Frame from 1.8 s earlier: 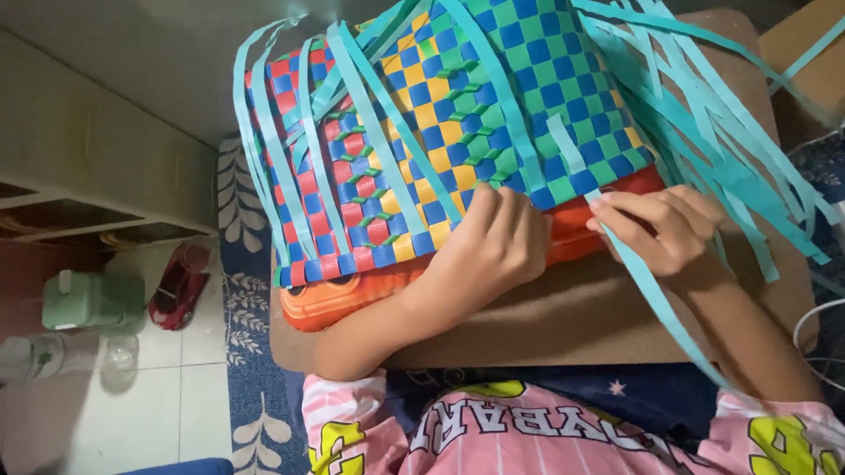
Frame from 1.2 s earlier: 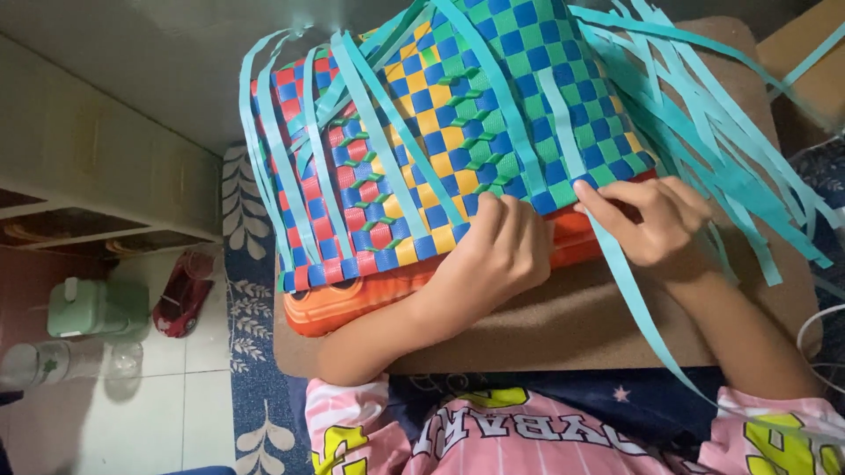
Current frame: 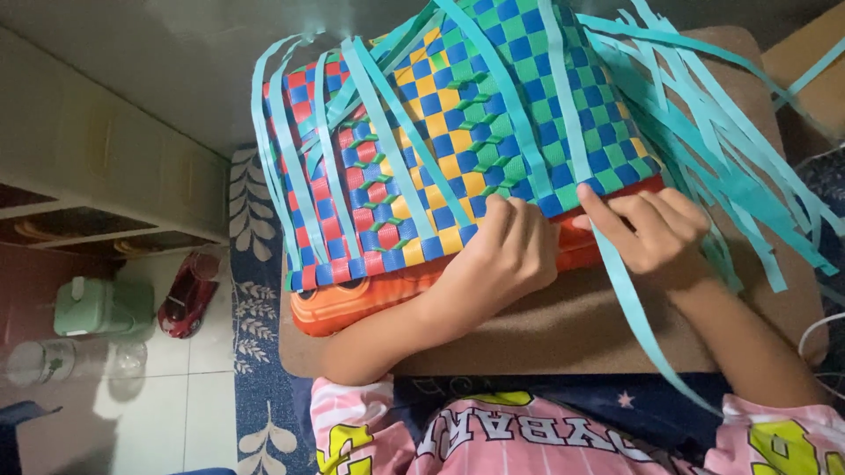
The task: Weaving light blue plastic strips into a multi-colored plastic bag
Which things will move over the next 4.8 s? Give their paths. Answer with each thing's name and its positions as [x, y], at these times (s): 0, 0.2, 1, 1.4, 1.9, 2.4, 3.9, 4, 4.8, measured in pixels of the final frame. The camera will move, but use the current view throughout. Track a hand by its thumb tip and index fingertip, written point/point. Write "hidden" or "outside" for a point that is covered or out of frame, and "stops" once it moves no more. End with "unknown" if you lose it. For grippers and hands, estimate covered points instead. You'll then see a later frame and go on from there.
light blue plastic strip: [591, 211] [593, 209] [584, 170] [573, 153] [575, 153] [564, 134] [559, 113] [558, 114] [561, 103]
left hand: [521, 212]/[516, 216] [520, 211]/[513, 221] [519, 212]/[513, 214] [516, 210]/[511, 218] [517, 210]/[513, 214] [516, 212]/[509, 216] [521, 205]/[513, 197] [517, 203]/[510, 205] [518, 202]/[511, 212]
right hand: [580, 209]/[584, 187] [595, 237]/[599, 219] [591, 228]/[585, 218] [612, 215]/[594, 218] [616, 222]/[605, 222] [634, 211]/[616, 214] [625, 195]/[602, 188] [601, 192]/[601, 184] [606, 191]/[594, 173]

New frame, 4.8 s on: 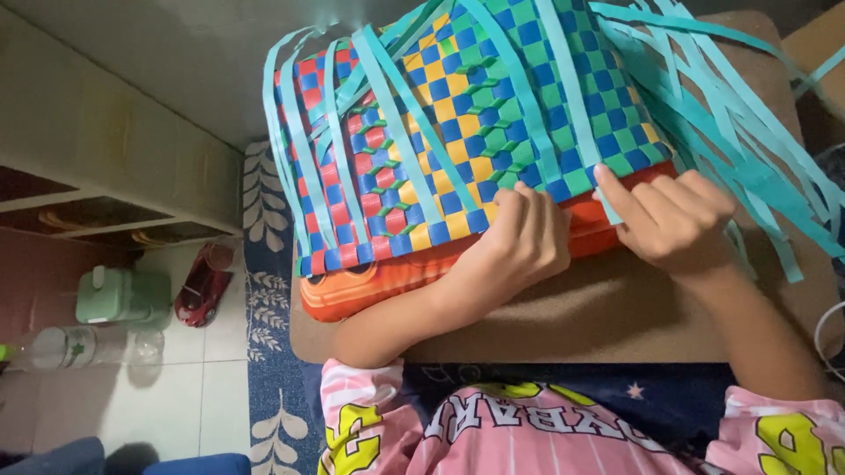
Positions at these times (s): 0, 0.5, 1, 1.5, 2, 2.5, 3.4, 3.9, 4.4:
turquoise plastic strip: hidden hidden hidden hidden hidden hidden [610, 162] [676, 419] [680, 433]
left hand: [528, 193]/[521, 203] [524, 193]/[517, 212] [525, 196]/[516, 215] [547, 201]/[511, 197] [533, 188]/[515, 213] [554, 191]/[512, 183] [603, 203]/[671, 253] [596, 236]/[599, 226] [618, 331]/[588, 326]
right hand: [618, 184]/[606, 165] [607, 193]/[603, 180] [618, 166]/[614, 171] [621, 176]/[617, 162] [727, 140]/[737, 118] [716, 132]/[715, 106] [736, 272]/[753, 232] [705, 453]/[694, 462] [835, 417]/[816, 413]

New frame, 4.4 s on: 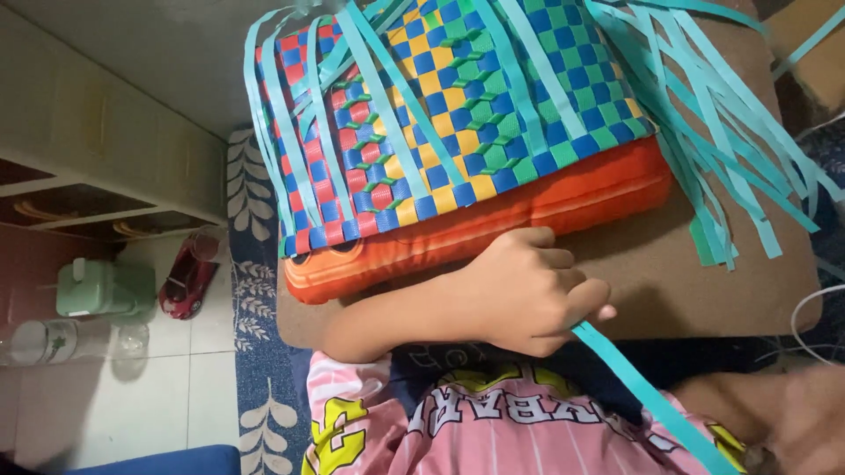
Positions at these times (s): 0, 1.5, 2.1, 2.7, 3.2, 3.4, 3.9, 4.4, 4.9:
turquoise plastic strip: [663, 409] [776, 312] [758, 329] [732, 340] [723, 329] [740, 324] [744, 320] [736, 320] [720, 311]
left hand: [602, 308]/[573, 304] [557, 182]/[553, 113] [560, 178]/[552, 112] [563, 183]/[556, 115] [564, 181]/[554, 114] [562, 181]/[555, 116] [564, 184]/[555, 116] [565, 181]/[554, 115] [566, 178]/[555, 112]
right hand: [810, 392]/[793, 389] [670, 167]/[669, 161] [652, 166]/[643, 168] [651, 167]/[647, 172] [642, 147]/[632, 150] [642, 162]/[632, 166] [641, 166]/[637, 166] [640, 169]/[640, 169] [641, 143]/[639, 144]

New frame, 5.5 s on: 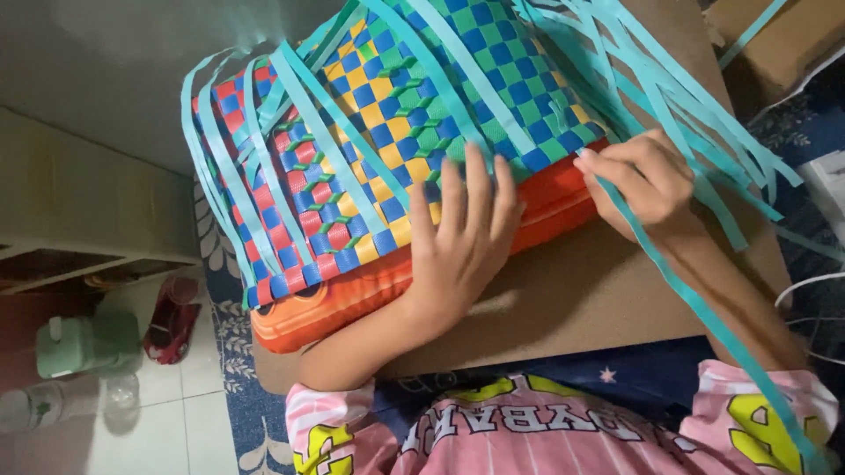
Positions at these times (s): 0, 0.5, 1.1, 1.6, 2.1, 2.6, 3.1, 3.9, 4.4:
turquoise plastic strip: [689, 296] [677, 285] [658, 280] [643, 270] [615, 250] [620, 235] [617, 216] [601, 209] [585, 190]
multi-colored woven bag: [391, 148] [386, 151] [387, 154] [408, 150] [399, 148] [393, 147] stops
left hand: [508, 191]/[498, 156] [449, 194]/[460, 184] [446, 192]/[458, 196] [466, 207]/[473, 227] [464, 213]/[468, 221] [461, 207]/[467, 221] stops
right hand: [588, 155]/[584, 157] [579, 157]/[573, 156] [597, 183]/[594, 179] [592, 210]/[593, 207] [580, 222]/[584, 213] [583, 191]/[581, 193] [583, 175]/[577, 179] [599, 194]/[596, 195] [589, 192]/[592, 191]

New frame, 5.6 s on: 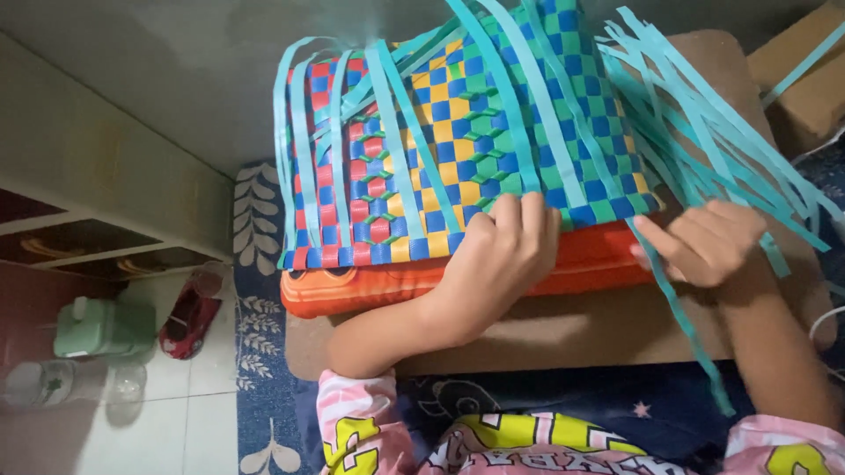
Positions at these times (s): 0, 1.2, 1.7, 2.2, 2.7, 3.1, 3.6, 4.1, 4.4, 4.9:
turquoise plastic strip: [611, 185] [604, 177] [594, 160] [600, 151] [590, 145] [590, 143] [590, 138] [594, 139] [594, 139] [600, 143]
right hand: [639, 226]/[642, 219] [628, 240]/[626, 218] [638, 280]/[640, 252] [637, 271]/[633, 232] [631, 263]/[633, 226] [637, 306]/[635, 231] [609, 287]/[626, 215] [618, 236]/[622, 232] [632, 252]/[632, 216] [615, 249]/[623, 202]

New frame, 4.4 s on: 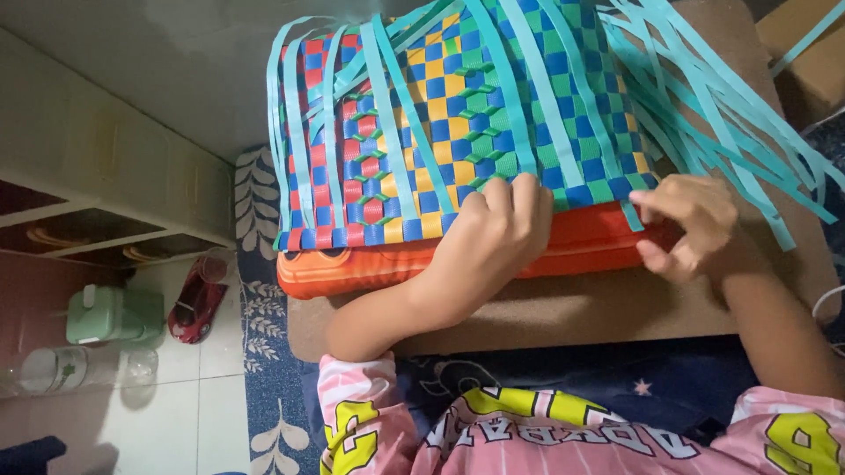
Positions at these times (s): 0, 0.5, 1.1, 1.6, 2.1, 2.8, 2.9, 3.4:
turquoise plastic strip: [595, 113] [603, 117] [588, 120] [592, 123] [596, 121] [595, 124] [595, 124] [610, 123]
multi-colored woven bag: [456, 127] [457, 128] [445, 134] [445, 135] [449, 135] [452, 138] [450, 137] [466, 140]
left hand: [511, 188]/[512, 202] [513, 189]/[515, 201] [512, 190]/[513, 208] [513, 188]/[515, 209] [509, 188]/[515, 207] [496, 191]/[513, 211] [493, 190]/[510, 210] [523, 192]/[524, 205]
right hand: [635, 232]/[636, 194] [618, 229]/[627, 180] [626, 214]/[628, 183] [617, 193]/[634, 178] [629, 173]/[638, 167] [641, 188]/[632, 181] [637, 181]/[643, 171] [756, 114]/[777, 85]

